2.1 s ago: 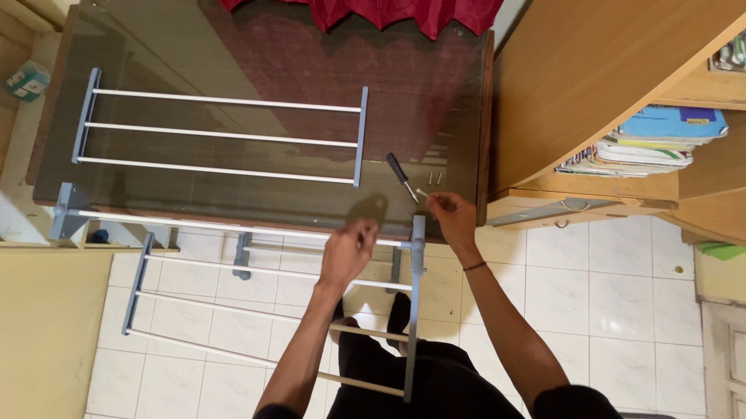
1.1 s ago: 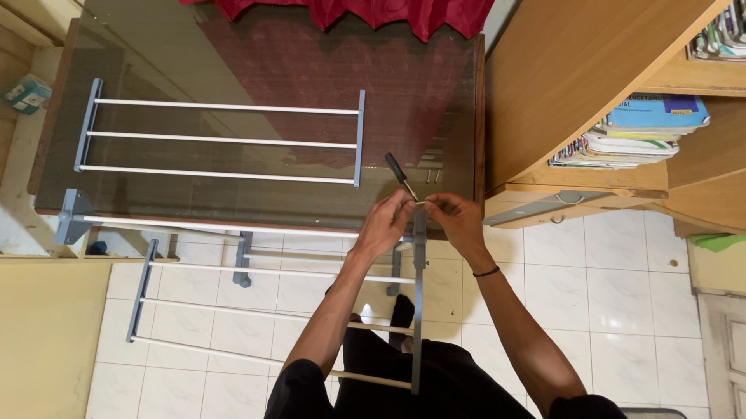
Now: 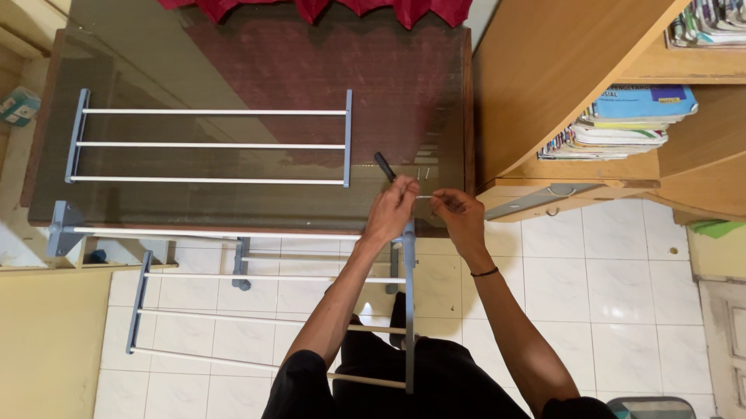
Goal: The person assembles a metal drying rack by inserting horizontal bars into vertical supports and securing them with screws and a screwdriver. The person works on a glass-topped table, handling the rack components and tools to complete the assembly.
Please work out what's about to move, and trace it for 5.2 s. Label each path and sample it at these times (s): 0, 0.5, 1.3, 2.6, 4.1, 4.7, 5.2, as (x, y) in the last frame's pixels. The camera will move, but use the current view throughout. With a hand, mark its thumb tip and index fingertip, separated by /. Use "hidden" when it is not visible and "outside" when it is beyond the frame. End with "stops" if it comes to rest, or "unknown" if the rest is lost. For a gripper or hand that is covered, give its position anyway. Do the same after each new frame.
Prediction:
long silver bolt: (425, 197) (438, 196) (458, 192) (459, 212) (421, 262) stops
small metal nut: hidden hidden hidden (441, 209) (402, 261) stops
left hand: (413, 186)/(417, 191) (434, 181)/(426, 206) (458, 178)/(443, 200) (430, 205)/(436, 200) (399, 262)/(402, 258) (400, 265)/(402, 259) (398, 262)/(399, 250)
right hand: (434, 200)/(434, 194) (447, 199)/(447, 195) (467, 198)/(466, 192) (463, 216)/(465, 215) (427, 262)/(423, 259) stops

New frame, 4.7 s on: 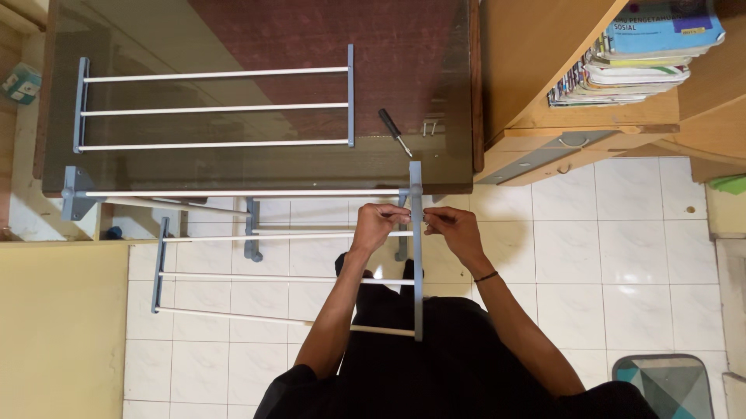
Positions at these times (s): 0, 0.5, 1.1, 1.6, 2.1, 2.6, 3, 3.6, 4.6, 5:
rack wing with three white bars and blue ends: (288, 277) (288, 277) (288, 277) (288, 277) (288, 277) (302, 264) (314, 274) (271, 277) (258, 271) (263, 266)
long silver bolt: (424, 220) (424, 217) (428, 207) (389, 248) hidden hidden hidden hidden (104, 229) (98, 215)
left hand: (406, 218)/(408, 212) (404, 216)/(404, 203) (407, 210)/(405, 200) (331, 252)/(330, 241) (179, 331)/(179, 319) (144, 275)/(138, 265) (159, 248)/(163, 241) (130, 236)/(139, 224) (105, 221)/(107, 213) (106, 213)/(105, 204)
right hand: (429, 217)/(425, 212) (429, 216)/(426, 212) (431, 212)/(430, 204) (397, 239)/(389, 238) (235, 291)/(232, 290) (169, 282)/(166, 283) (171, 250)/(168, 249) (128, 235)/(130, 231) (103, 224)/(113, 215) (96, 209)/(104, 205)

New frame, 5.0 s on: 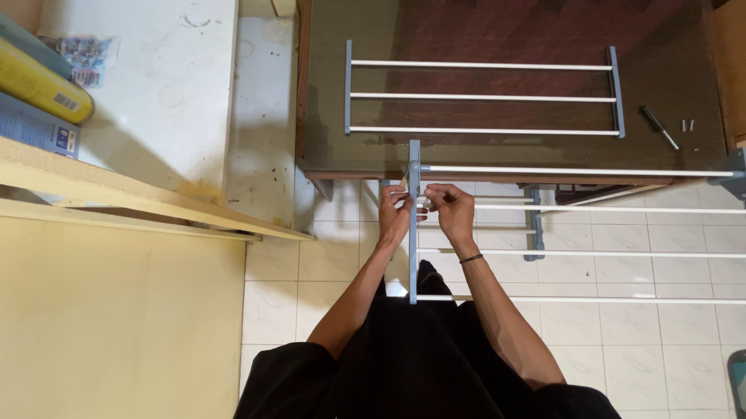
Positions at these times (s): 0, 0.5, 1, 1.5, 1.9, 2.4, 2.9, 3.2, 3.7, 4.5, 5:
left hand: (413, 198)/(402, 189) (410, 196)/(404, 182) (413, 191)/(413, 185) (400, 192)/(397, 182) (403, 189)/(402, 180) (403, 190)/(402, 183) (401, 187)/(401, 181) (403, 189)/(403, 180) (404, 186)/(405, 186) stops

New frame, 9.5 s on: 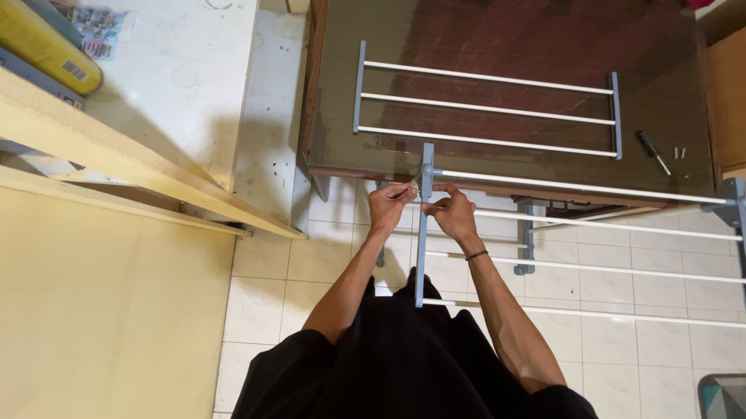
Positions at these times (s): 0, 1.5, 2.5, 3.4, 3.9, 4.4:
rack wing with three white bars and blue ends: (587, 267) (583, 274) (580, 275) (577, 272) (571, 263) (565, 260)
left hand: (415, 192)/(411, 186) (400, 201)/(413, 204) (423, 194)/(430, 200) (414, 200)/(414, 200) (415, 183)/(414, 180) (414, 187)/(413, 183)
right hand: (423, 208)/(433, 192) (426, 223)/(427, 222) (447, 213)/(443, 221) (434, 216)/(435, 218) (427, 205)/(436, 197) (426, 199)/(434, 190)

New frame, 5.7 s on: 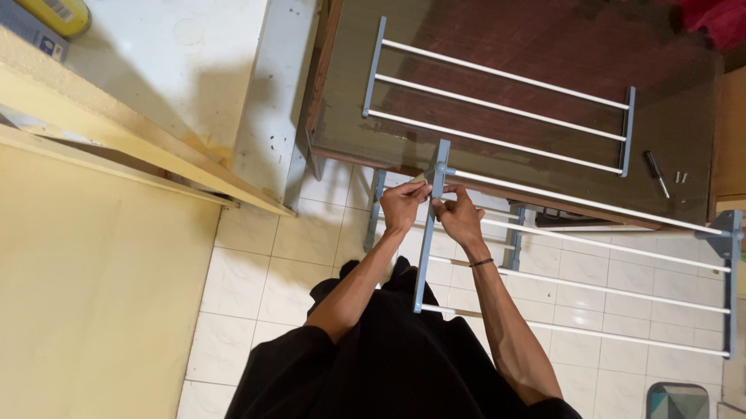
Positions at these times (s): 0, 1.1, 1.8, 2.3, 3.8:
rack wing with three white bars and blue ends: (577, 284) (583, 285) (591, 287) (591, 288) (597, 284)
left hand: (429, 189)/(425, 184) (426, 190)/(426, 186) (417, 182)/(418, 183) (414, 190)/(421, 185) (421, 189)/(426, 187)

